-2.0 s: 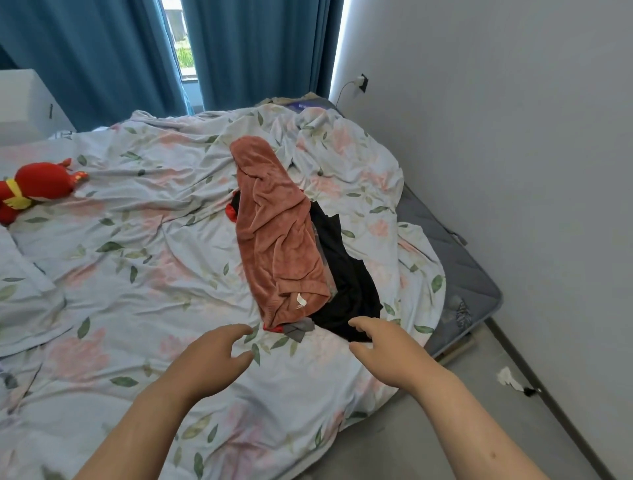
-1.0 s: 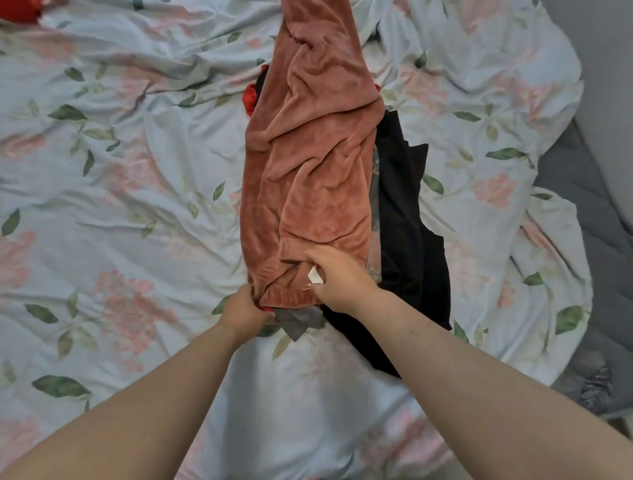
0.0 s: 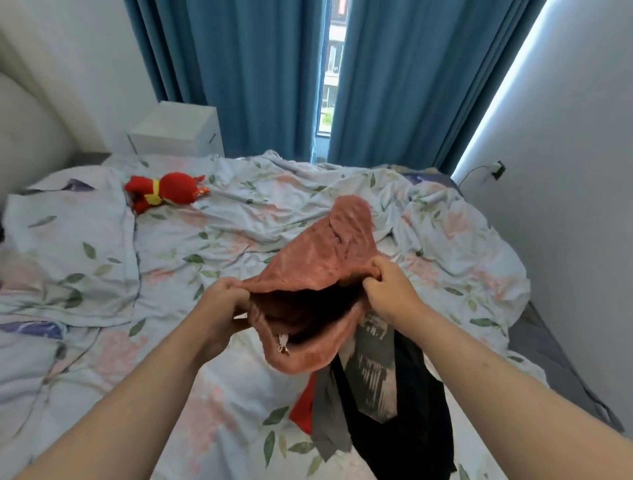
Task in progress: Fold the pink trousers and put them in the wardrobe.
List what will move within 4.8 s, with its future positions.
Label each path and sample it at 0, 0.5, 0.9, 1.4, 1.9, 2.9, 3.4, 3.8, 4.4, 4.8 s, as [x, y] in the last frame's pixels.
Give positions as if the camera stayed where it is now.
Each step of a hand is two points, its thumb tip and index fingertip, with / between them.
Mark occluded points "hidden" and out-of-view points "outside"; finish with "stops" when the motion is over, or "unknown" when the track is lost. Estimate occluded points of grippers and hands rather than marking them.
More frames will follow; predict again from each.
pink fleece trousers: [318, 272] [108, 222] outside outside hidden hidden hidden hidden outside outside
right hand: [368, 283]/[368, 283] outside unknown

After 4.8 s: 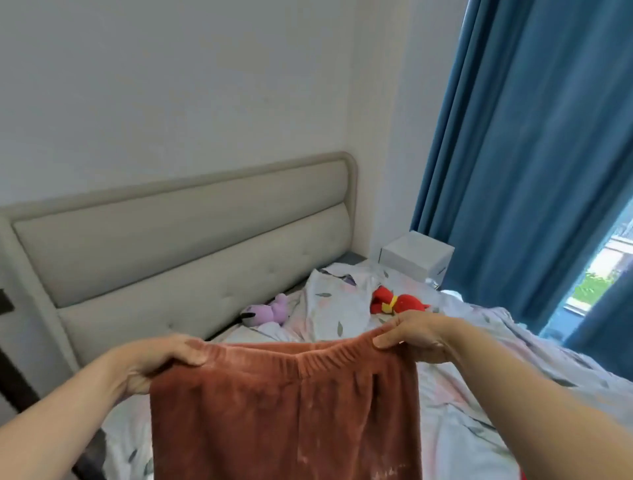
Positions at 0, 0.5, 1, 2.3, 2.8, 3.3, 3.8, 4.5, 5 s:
pink fleece trousers: [287, 416] [272, 415] [255, 388] [255, 386] [254, 406] [259, 436] [258, 472] [250, 456] [250, 446]
left hand: [204, 378]/[220, 370] [228, 395]/[227, 395] [221, 339]/[212, 337] [236, 349]/[227, 343] [217, 407]/[212, 393] outside outside outside outside
right hand: [378, 350]/[371, 350] [312, 393]/[306, 382] [265, 338]/[278, 324] [261, 347]/[273, 331] [263, 379]/[267, 367] outside outside outside outside

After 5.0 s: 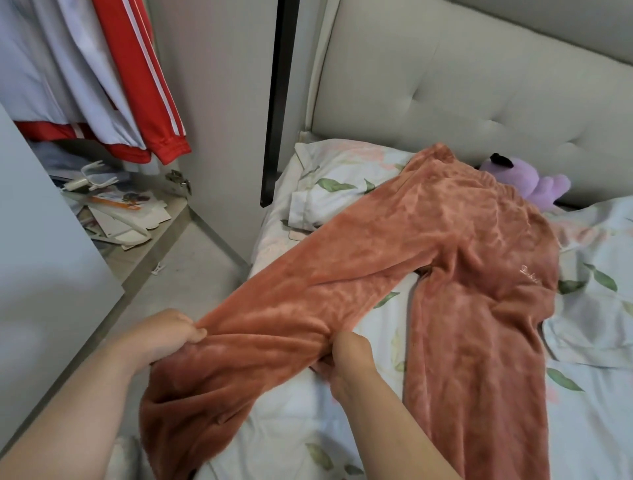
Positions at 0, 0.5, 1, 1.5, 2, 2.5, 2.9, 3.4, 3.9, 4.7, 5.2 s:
pink fleece trousers: [430, 259] [421, 268] [429, 272] [467, 299] [506, 342] outside outside outside outside outside outside
left hand: [206, 334]/[194, 342] [189, 393]/[195, 381] [154, 378]/[147, 364] [302, 408]/[291, 396] outside outside outside unknown
right hand: [333, 350]/[320, 337] [327, 318]/[315, 331] [242, 397]/[234, 397] outside outside outside outside outside outside outside outside

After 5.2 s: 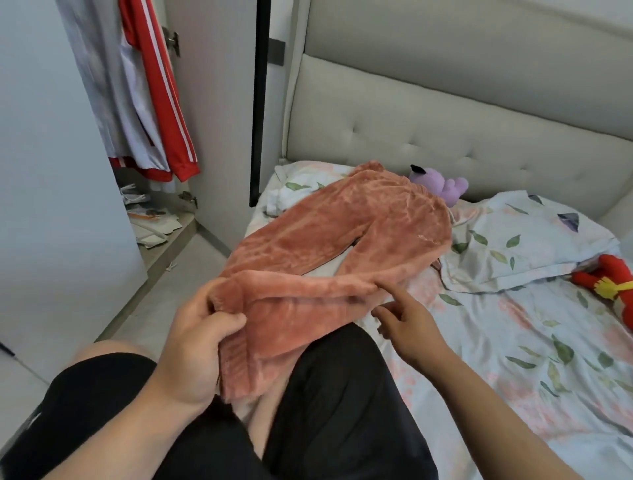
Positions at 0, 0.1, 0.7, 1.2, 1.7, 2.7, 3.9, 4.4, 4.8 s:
pink fleece trousers: [361, 247] [350, 240] [295, 226] [272, 245] [298, 229] [312, 228] hidden hidden [322, 235]
left hand: [244, 308]/[262, 294] [218, 294]/[240, 278] [158, 238]/[176, 245] [152, 286]/[159, 294] [230, 289]/[216, 276] [256, 265]/[251, 263] unknown
right hand: [378, 306]/[372, 277] [364, 289]/[363, 256] [312, 206]/[306, 209] [275, 218]/[270, 224] [258, 251]/[261, 253] [324, 245]/[320, 242] unknown

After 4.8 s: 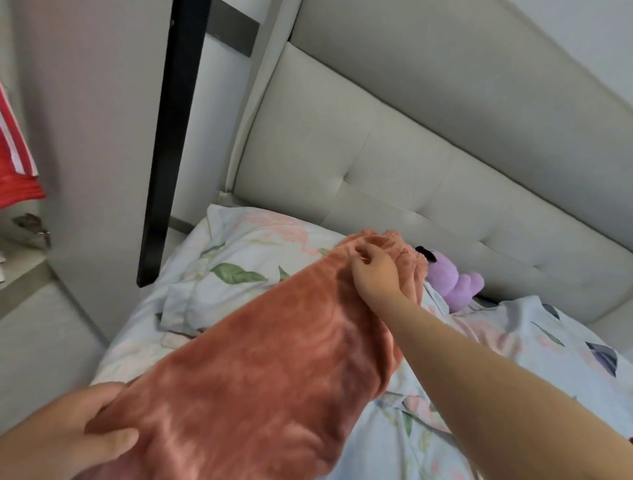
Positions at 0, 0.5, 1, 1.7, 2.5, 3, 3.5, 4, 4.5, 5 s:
pink fleece trousers: [272, 366] [237, 389] [173, 470] outside hidden hidden hidden hidden hidden hidden
right hand: [358, 257]/[350, 256] outside/[186, 441] outside outside unknown

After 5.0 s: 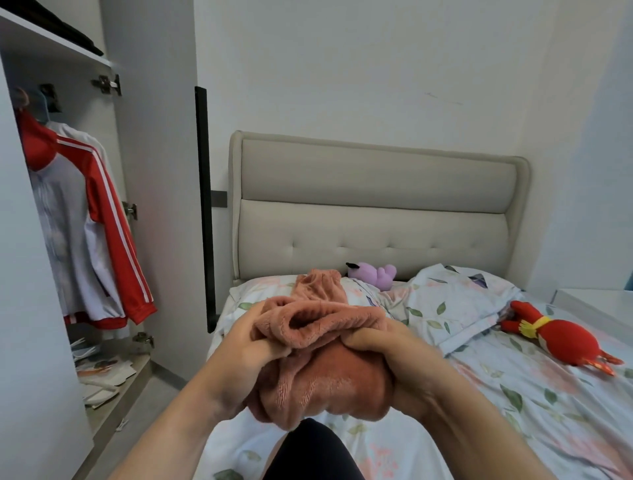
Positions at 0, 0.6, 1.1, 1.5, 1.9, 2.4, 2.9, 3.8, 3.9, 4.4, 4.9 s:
pink fleece trousers: [318, 351] [337, 384] [321, 385] [318, 369] [313, 382] [312, 376] [310, 364] [306, 406] [310, 418] [310, 418] [320, 410]
left hand: [306, 343]/[310, 310] [312, 301]/[335, 329] [314, 370]/[308, 378] [303, 338]/[309, 344] [288, 323]/[294, 329] [282, 399]/[280, 415] [266, 353]/[278, 369] [237, 398]/[253, 399] [252, 417]/[255, 423] [250, 472]/[272, 431] outside/[259, 391]
right hand: [340, 343]/[319, 322] [357, 330]/[331, 332] [340, 358]/[329, 363] [343, 336]/[330, 341] [335, 318]/[325, 328] [340, 413]/[337, 430] [343, 379]/[337, 375] [361, 432]/[351, 430] [365, 452]/[353, 439] [369, 473]/[358, 453] [392, 439]/[378, 408]

